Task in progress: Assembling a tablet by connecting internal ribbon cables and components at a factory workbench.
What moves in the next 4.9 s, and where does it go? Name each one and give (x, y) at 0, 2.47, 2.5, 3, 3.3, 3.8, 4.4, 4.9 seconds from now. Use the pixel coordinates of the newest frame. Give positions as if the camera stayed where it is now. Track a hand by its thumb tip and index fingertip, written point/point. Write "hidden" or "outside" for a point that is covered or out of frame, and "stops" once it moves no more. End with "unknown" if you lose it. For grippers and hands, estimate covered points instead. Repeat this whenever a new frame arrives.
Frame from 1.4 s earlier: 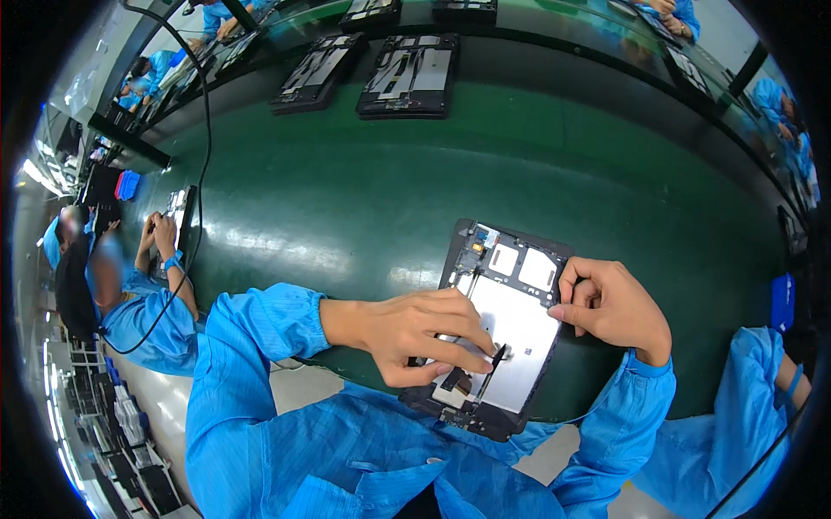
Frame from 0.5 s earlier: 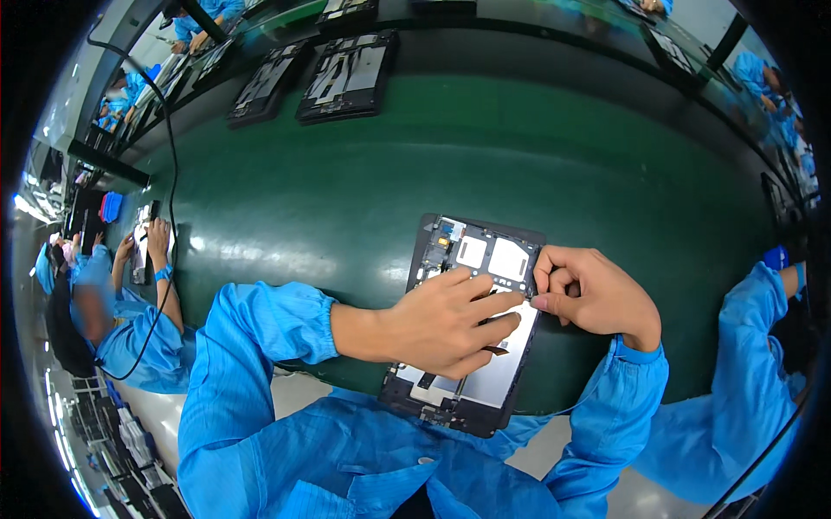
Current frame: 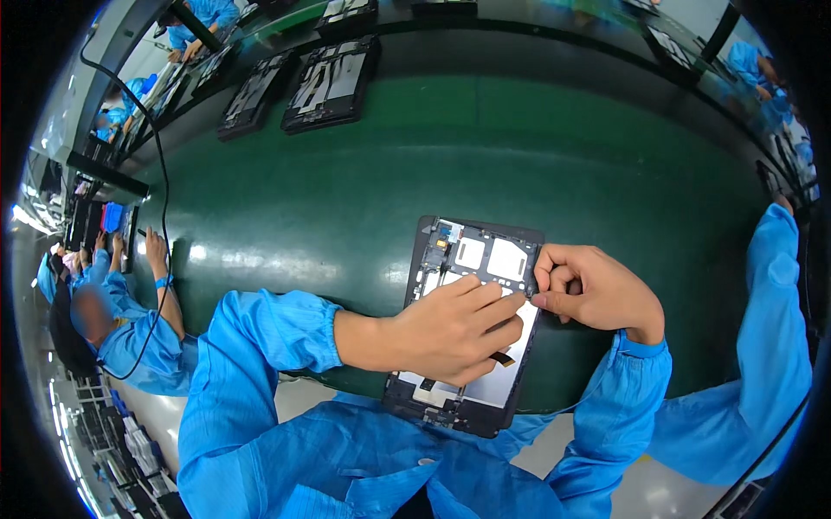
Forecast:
left hand: (489, 359)/(509, 328) (477, 340)/(509, 316) (477, 340)/(509, 316) (476, 334)/(517, 311) (475, 337)/(521, 311) (475, 339)/(498, 317) (482, 330)/(491, 319) (418, 299)/(449, 258)
right hand: (539, 303)/(549, 293) (535, 291)/(514, 218) (535, 291)/(514, 220) (532, 292)/(511, 228) (534, 291)/(513, 229) (535, 293)/(514, 233) (537, 300)/(520, 236) (544, 272)/(536, 210)

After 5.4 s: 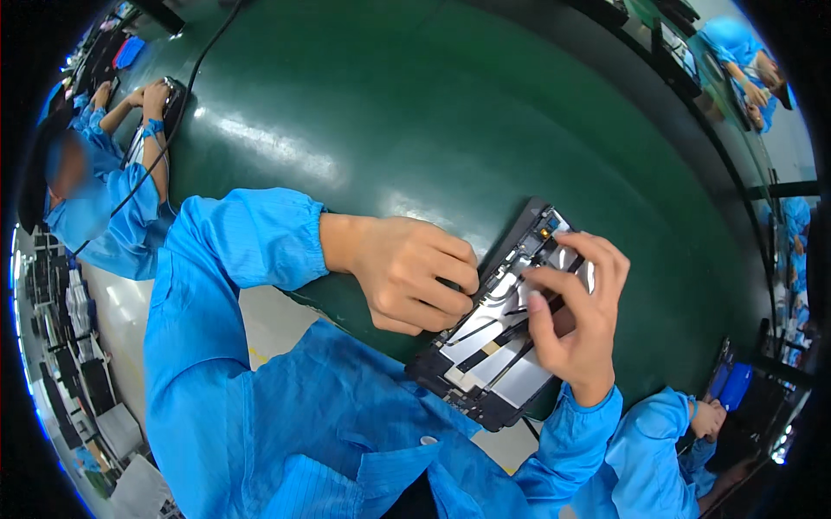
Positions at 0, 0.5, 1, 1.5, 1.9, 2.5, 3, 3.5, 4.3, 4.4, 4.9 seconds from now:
left hand: (438, 320)/(447, 309) (430, 336)/(440, 321) (435, 331)/(436, 316) (426, 330)/(439, 318) (435, 333)/(435, 321) (432, 335)/(438, 320) (451, 307)/(461, 292) (454, 304)/(462, 290) (461, 300)/(469, 286) (461, 300)/(469, 285) (472, 286)/(481, 272)
right hand: (540, 297)/(535, 276) (509, 314)/(511, 305) (502, 315)/(503, 301) (492, 322)/(503, 306) (500, 332)/(511, 326) (518, 305)/(517, 297) (532, 285)/(530, 277) (530, 283)/(528, 274) (532, 274)/(529, 252) (533, 274)/(530, 250) (534, 269)/(537, 244)

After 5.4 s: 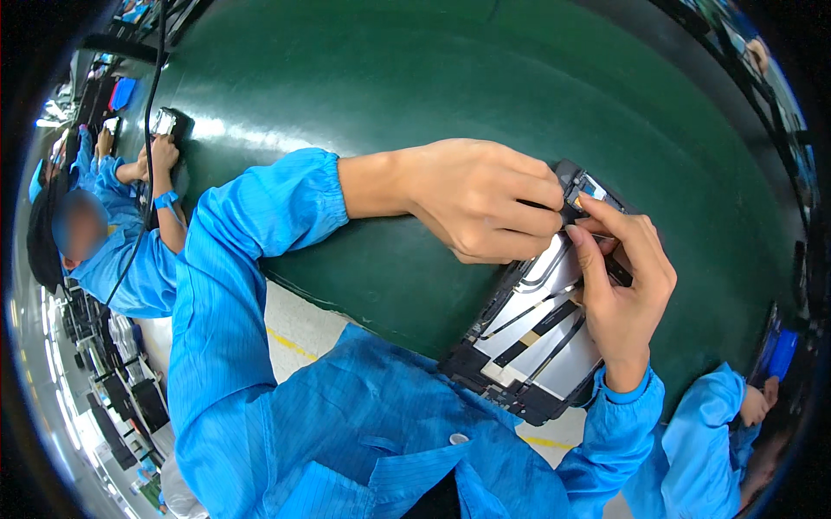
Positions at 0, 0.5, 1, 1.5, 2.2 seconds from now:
open tablet assembly on black tray: (552, 295) (552, 296) (548, 295) (563, 285) outside
left hand: (513, 246)/(532, 228) (517, 240)/(540, 220) (513, 242)/(546, 227) (468, 393)/(498, 389) (549, 46)/(575, 31)
right hand: (575, 236)/(582, 200) (579, 232)/(587, 197) (591, 228)/(598, 191) (695, 202)/(701, 183) (695, 197)/(702, 179)

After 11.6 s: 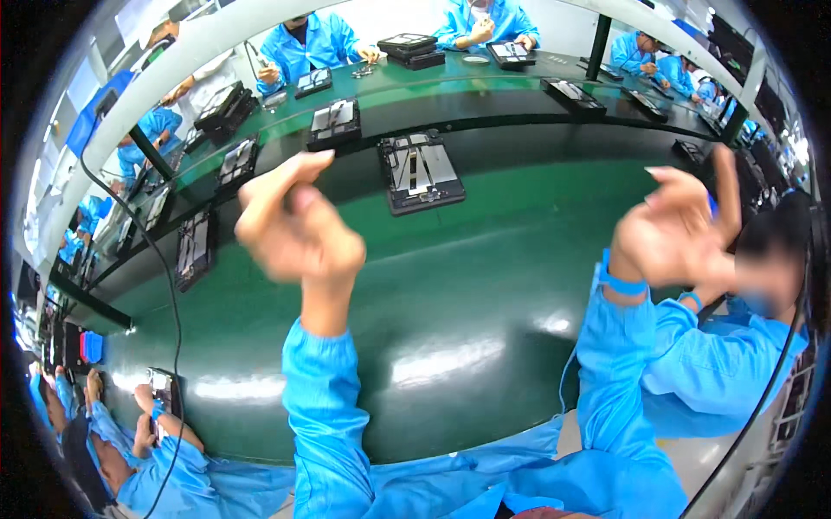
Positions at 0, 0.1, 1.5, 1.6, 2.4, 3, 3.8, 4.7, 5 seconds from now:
open tablet assembly on black tray: (421, 171) (421, 171) (458, 252) (457, 253) (479, 312) (506, 386) (498, 365) stops
left hand: (301, 214)/(275, 188) (327, 165)/(315, 137) (433, 292)/(431, 261) (436, 292)/(432, 258) (422, 300)/(421, 286) (433, 297)/(433, 293) (516, 464)/(534, 449) (453, 362)/(460, 345) (453, 359)/(459, 343)
right hand: (707, 241)/(769, 230) (669, 161)/(743, 176) (503, 246)/(497, 226) (504, 245)/(500, 222) (519, 240)/(525, 213) (494, 276)/(487, 270) (488, 290)/(500, 286) (504, 280)/(510, 276) (503, 285)/(511, 282)

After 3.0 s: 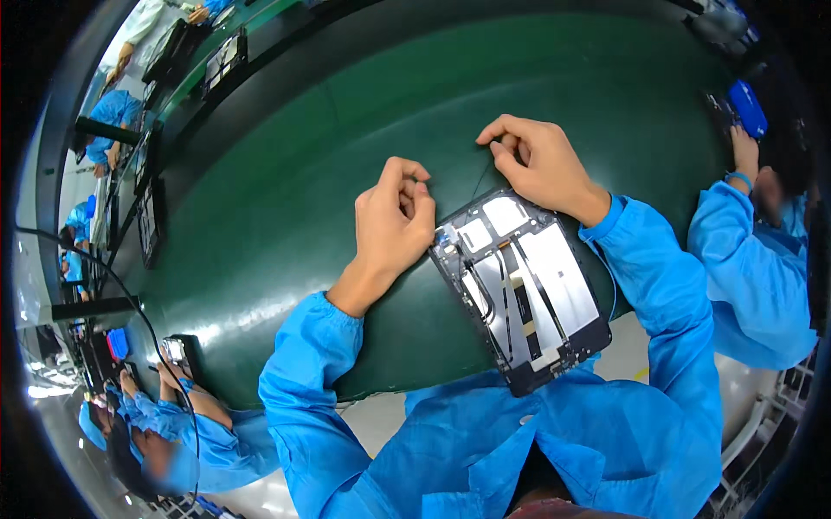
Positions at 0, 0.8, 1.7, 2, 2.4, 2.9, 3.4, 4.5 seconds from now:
open tablet assembly on black tray: (519, 289) (508, 265) (513, 260) (511, 260) (512, 263) (510, 258) (511, 257) (504, 257)
left hand: (418, 182)/(416, 177) (526, 395)/(548, 378) (447, 268)/(455, 244) (447, 264)/(453, 242) (449, 256)/(451, 234) (449, 247)/(454, 232) (446, 244)/(452, 231) (478, 284)/(451, 230)
right hand: (497, 149)/(487, 142) (490, 168)/(506, 163) (510, 155)/(518, 150) (508, 162)/(519, 158) (506, 188)/(507, 198) (492, 191)/(499, 181) (491, 210)/(499, 201) (490, 196)/(499, 194)

